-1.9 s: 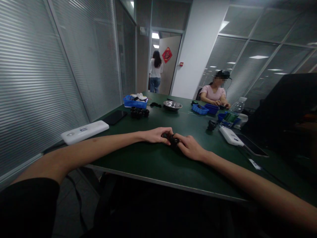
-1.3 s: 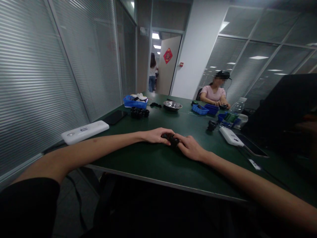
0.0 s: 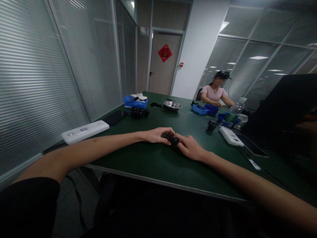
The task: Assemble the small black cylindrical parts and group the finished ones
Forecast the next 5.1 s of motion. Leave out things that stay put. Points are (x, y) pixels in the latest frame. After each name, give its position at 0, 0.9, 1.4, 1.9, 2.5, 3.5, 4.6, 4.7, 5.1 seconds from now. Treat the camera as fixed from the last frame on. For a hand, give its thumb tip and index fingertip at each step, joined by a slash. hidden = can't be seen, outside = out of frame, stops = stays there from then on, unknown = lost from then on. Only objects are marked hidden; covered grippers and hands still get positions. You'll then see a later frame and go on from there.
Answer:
left hand: (171, 145)/(175, 138) (171, 145)/(173, 138) (171, 145)/(173, 138) (170, 145)/(171, 138) (170, 145)/(170, 138) (170, 142)/(172, 138) (173, 146)/(181, 134) stops
right hand: (177, 143)/(172, 141) (177, 143)/(172, 142) (177, 143)/(173, 142) (178, 143)/(173, 142) (178, 143)/(174, 142) (178, 142)/(174, 142) (174, 142)/(172, 137) (174, 142)/(173, 138) (175, 138)/(178, 131)

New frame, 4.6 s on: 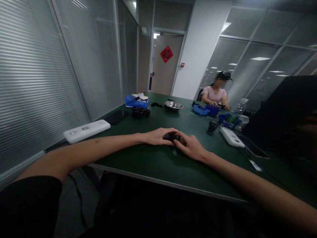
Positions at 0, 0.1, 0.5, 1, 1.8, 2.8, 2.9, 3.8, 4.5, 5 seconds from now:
right hand: (175, 142)/(173, 138) (175, 142)/(174, 138) (176, 138)/(179, 131) (175, 139)/(178, 126) (176, 140)/(177, 123) stops

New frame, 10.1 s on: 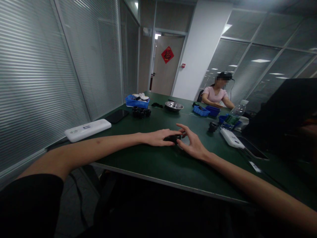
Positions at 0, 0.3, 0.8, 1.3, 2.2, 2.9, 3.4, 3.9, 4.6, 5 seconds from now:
right hand: (178, 140)/(177, 125) (179, 141)/(176, 125) (180, 141)/(176, 126) (181, 140)/(175, 127) (181, 141)/(175, 129) (178, 141)/(175, 129) (182, 135)/(180, 128) stops

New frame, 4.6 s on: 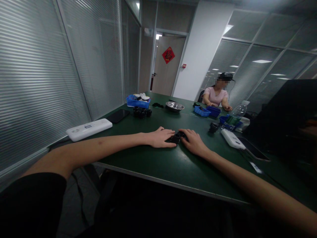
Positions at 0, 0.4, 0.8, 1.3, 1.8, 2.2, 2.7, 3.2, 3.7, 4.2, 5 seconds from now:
small black cylindrical assembly: (177, 138) (177, 137) (177, 137) (177, 136) (175, 136) (177, 135) (204, 126) (203, 126) (205, 126) stops
left hand: (177, 146)/(178, 136) (177, 145)/(178, 136) (177, 145)/(178, 137) (176, 144)/(179, 137) (177, 144)/(174, 140) (177, 144)/(177, 137) (176, 144)/(179, 135) (176, 144)/(178, 135) (176, 144)/(178, 135) (166, 128)/(167, 125) (145, 117)/(147, 114)
right hand: (182, 137)/(179, 131) (182, 138)/(179, 131) (182, 137)/(178, 130) (183, 134)/(179, 127) (179, 140)/(172, 130) (180, 139)/(174, 128) (204, 127)/(204, 122) (203, 128)/(203, 121) (205, 127)/(206, 121) stops

